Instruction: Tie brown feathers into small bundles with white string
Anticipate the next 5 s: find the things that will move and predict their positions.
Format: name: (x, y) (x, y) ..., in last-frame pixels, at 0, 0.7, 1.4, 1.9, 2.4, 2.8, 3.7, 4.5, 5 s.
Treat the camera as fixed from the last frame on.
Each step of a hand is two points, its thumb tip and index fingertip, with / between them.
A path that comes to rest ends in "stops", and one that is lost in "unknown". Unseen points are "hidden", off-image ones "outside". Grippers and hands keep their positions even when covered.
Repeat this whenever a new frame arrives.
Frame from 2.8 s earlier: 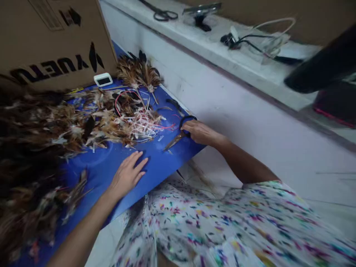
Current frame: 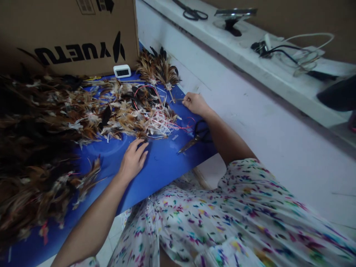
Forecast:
small bunch of brown feathers: (180, 100) (175, 118) (172, 114) (175, 108) (156, 131) (145, 148) (137, 142) (139, 144) (141, 147)
left hand: (146, 152)/(148, 144) (144, 152)/(148, 147) (143, 152)/(147, 147) (143, 152)/(147, 147) (141, 150)/(143, 141) (139, 148)/(142, 147) (135, 145)/(132, 140) (137, 145)/(135, 143) (140, 148)/(140, 150)
right hand: (184, 103)/(183, 102) (180, 119)/(179, 119) (174, 118)/(174, 115) (176, 108)/(179, 108) (157, 133)/(158, 132) (146, 150)/(147, 151) (146, 140)/(139, 133) (140, 142)/(144, 142) (136, 148)/(143, 149)

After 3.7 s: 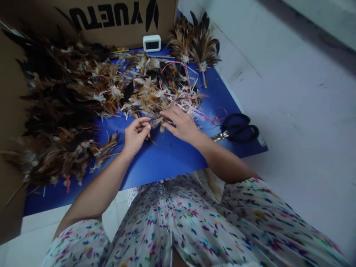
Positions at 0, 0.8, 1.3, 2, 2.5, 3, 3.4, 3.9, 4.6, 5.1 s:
small bunch of brown feathers: (155, 124) (157, 126) (158, 130) (154, 121) (151, 122) (158, 128) stops
left hand: (153, 126)/(150, 120) (154, 126)/(152, 123) (157, 130)/(157, 132) (151, 124)/(151, 126) (151, 123)/(148, 124) (160, 133)/(157, 131) (159, 130)/(155, 132) (158, 130)/(154, 129) (160, 133)/(154, 131) (162, 135)/(154, 133)
right hand: (165, 123)/(159, 114) (158, 123)/(163, 124) (154, 128)/(160, 132) (166, 120)/(166, 121) (167, 126)/(168, 128) (163, 130)/(165, 130) (161, 130)/(161, 128) (155, 133)/(158, 126) (160, 128)/(158, 127) (160, 129)/(157, 128)

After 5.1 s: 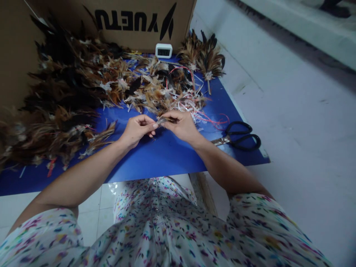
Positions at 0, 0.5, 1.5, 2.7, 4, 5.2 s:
small bunch of brown feathers: (161, 122) (161, 123) (140, 105) (144, 108) (153, 114) (161, 123)
left hand: (162, 127)/(154, 126) (162, 127)/(155, 124) (144, 105)/(141, 112) (147, 108)/(146, 115) (155, 117)/(151, 122) (163, 127)/(158, 135)
right hand: (161, 123)/(158, 121) (160, 124)/(157, 120) (153, 136)/(156, 136) (164, 125)/(167, 126) (162, 116)/(167, 117) (158, 124)/(164, 124)

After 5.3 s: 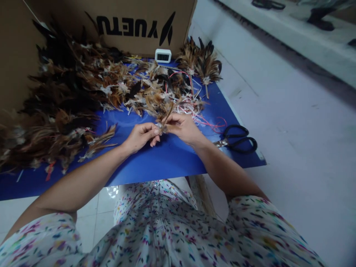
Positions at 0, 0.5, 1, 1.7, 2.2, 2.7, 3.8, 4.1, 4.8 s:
small bunch of brown feathers: (162, 125) (162, 126) (161, 126) (161, 121) (162, 121) (156, 115) (157, 122) (161, 128) (148, 124)
brown and black feather duster: (206, 66) (206, 66) (206, 66) (208, 60) (212, 58) outside (190, 23) (208, 16) outside
left hand: (163, 130)/(158, 138) (163, 130)/(158, 137) (162, 130)/(157, 137) (161, 128)/(155, 132) (161, 127)/(157, 134) (155, 121)/(154, 127) (155, 128)/(155, 134) (157, 132)/(156, 138) (149, 133)/(158, 131)
right hand: (159, 128)/(164, 127) (159, 127)/(163, 128) (157, 127)/(162, 127) (208, 78)/(207, 76) (205, 78)/(210, 79) (214, 68)/(216, 76) (177, 97)/(222, 36) (174, 96)/(219, 9) (154, 115)/(145, 118)

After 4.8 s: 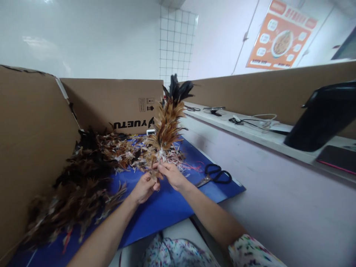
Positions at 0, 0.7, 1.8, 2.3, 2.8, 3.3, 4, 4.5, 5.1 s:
brown and black feather duster: (168, 122) (276, 82) (260, 99) (186, 113) (180, 130) (180, 132) (180, 135) stops
left hand: (156, 177)/(160, 178) (158, 176)/(157, 179) (159, 177)/(158, 181) (159, 176)/(158, 180) (159, 177)/(158, 181) (160, 178)/(160, 182) (158, 173)/(155, 179) (156, 171)/(152, 175) (159, 173)/(156, 178)
right hand: (157, 166)/(151, 170) (232, 145)/(232, 152) (241, 168)/(235, 168) (187, 146)/(192, 150) (182, 145)/(184, 145) unknown

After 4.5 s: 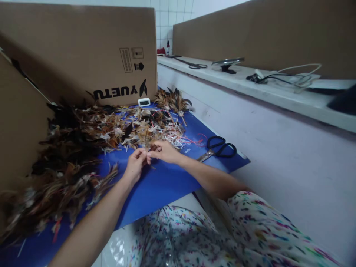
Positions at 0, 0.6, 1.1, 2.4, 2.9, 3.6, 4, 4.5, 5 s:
small bunch of brown feathers: (147, 147) (151, 148) (153, 148) (153, 147) (152, 147) (151, 148) (146, 146) (138, 142) (137, 142)
left hand: (149, 151)/(146, 155) (153, 153)/(150, 158) (155, 155)/(152, 156) (154, 154)/(152, 157) (154, 155)/(151, 157) (155, 156)/(151, 158) (151, 152)/(147, 156) (144, 148)/(139, 152) (144, 148)/(140, 152)
right hand: (145, 156)/(149, 153) (148, 155)/(154, 156) (150, 149)/(154, 153) (148, 150)/(155, 153) (148, 152)/(157, 154) (148, 152)/(156, 155) (151, 145)/(153, 148) (161, 139)/(159, 139) (158, 142)/(157, 144)

